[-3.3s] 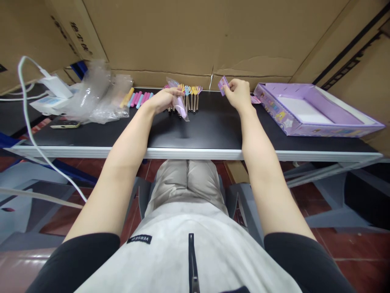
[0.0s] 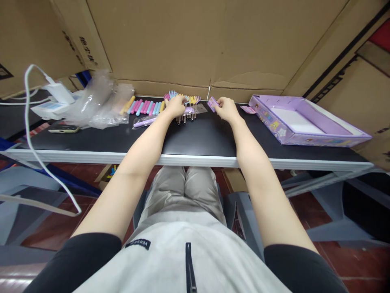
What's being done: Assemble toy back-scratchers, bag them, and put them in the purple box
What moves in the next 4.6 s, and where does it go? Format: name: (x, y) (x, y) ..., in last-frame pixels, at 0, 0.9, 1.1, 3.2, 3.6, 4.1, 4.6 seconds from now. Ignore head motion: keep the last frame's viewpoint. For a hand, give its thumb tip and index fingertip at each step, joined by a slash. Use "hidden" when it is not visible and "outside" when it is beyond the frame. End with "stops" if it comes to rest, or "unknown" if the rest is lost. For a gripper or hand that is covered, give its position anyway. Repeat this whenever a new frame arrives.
purple toy back-scratcher: (152, 120) (153, 120) (153, 120) (173, 107) (172, 104) (184, 100) (196, 99)
clear plastic sleeve bag: (174, 115) (174, 114) (174, 115) (169, 103) (168, 101) (165, 99) (157, 97)
small purple label card: (213, 104) (212, 104) (215, 106) (221, 116) stops
right hand: (209, 104)/(213, 107) (211, 105)/(213, 108) (216, 107)/(215, 109) (191, 120)/(191, 120) (194, 115)/(195, 114) (206, 108)/(207, 106) (214, 102)/(219, 100)

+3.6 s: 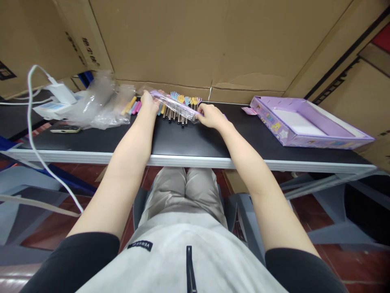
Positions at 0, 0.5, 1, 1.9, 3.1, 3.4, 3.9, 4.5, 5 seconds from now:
purple toy back-scratcher: (174, 105) (186, 101) (197, 101) (202, 102) (179, 92) (181, 97) (179, 92) (176, 92) (195, 110)
clear plastic sleeve bag: (169, 103) (167, 100) (158, 98) (161, 98) (162, 83) (176, 94) (176, 89) (175, 90) (197, 109)
left hand: (138, 87)/(159, 88) (141, 97)/(141, 88) (133, 97)/(135, 92) (137, 99)/(137, 94) (181, 88)/(186, 91) (190, 97)/(196, 101) (184, 92)/(187, 92) (180, 93)/(184, 90) (193, 114)/(198, 120)
right hand: (195, 116)/(196, 115) (208, 109)/(208, 107) (215, 104)/(221, 102) (229, 97)/(232, 101) (203, 100)/(206, 111) (197, 103)/(206, 113) (186, 118)/(201, 113) (184, 119)/(188, 121) (222, 90)/(216, 95)

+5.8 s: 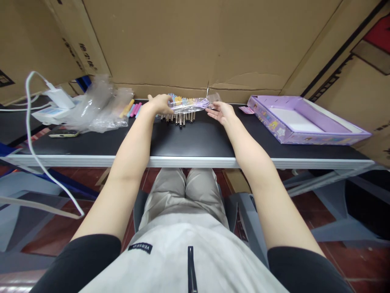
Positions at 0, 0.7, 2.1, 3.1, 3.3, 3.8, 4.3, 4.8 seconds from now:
purple toy back-scratcher: (182, 107) (172, 114) (159, 123) stops
clear plastic sleeve bag: (186, 106) (176, 113) (164, 121) stops
left hand: (172, 113)/(173, 105) (177, 108)/(176, 98) (200, 116)/(196, 105) (200, 119)/(200, 107) (200, 119)/(200, 109) (200, 119)/(201, 107) (200, 121)/(201, 107) (202, 123)/(203, 110)
right hand: (212, 103)/(214, 102) (205, 108)/(206, 108) (201, 110)/(201, 111) (202, 113)/(203, 109) (202, 113)/(202, 109) (200, 112)/(201, 110) (200, 113)/(202, 112) (198, 116)/(201, 115)

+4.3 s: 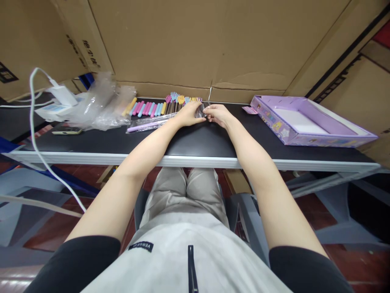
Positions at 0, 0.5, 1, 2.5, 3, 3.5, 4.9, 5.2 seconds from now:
right hand: (203, 112)/(205, 111) (200, 116)/(204, 114) (199, 115)/(206, 114) (197, 110)/(203, 109) (195, 109)/(200, 112) (197, 106)/(198, 109) unknown

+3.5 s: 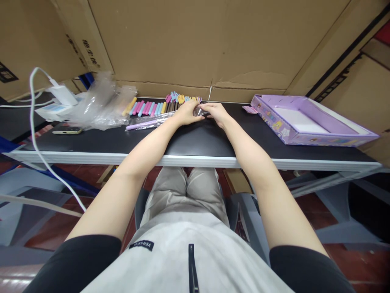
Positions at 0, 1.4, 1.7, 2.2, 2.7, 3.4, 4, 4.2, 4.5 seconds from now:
small purple label card: hidden hidden (220, 109) (211, 99) (207, 106) (206, 107) (202, 108) stops

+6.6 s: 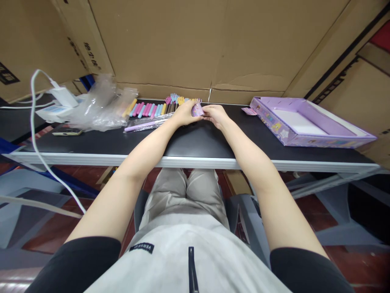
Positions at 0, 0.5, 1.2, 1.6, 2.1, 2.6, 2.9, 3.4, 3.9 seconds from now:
purple toy back-scratcher: (160, 121) (159, 121) (170, 117) (192, 110) (196, 113) (196, 111) (190, 102) stops
clear plastic sleeve bag: (165, 120) (164, 120) (181, 114) (195, 109) (198, 112) (200, 109) (193, 96) (186, 98) (188, 98)
small purple label card: (197, 110) (197, 110) (211, 105) (222, 101) (225, 102) (224, 97) (207, 74) (184, 78) (187, 79)
left hand: (199, 118)/(199, 106) (201, 118)/(201, 104) (196, 118)/(194, 102) (191, 115)/(191, 103) (199, 119)/(197, 118) (197, 110)/(197, 106) (189, 100)/(190, 97) (186, 103)/(186, 99) (186, 110)/(189, 105)
right hand: (200, 110)/(201, 110) (199, 109)/(200, 111) (214, 101)/(215, 101) (224, 96)/(223, 98) (230, 101)/(227, 99) (227, 96)/(228, 97) (218, 98)/(222, 96) (189, 112)/(196, 107) (185, 123)/(189, 109)

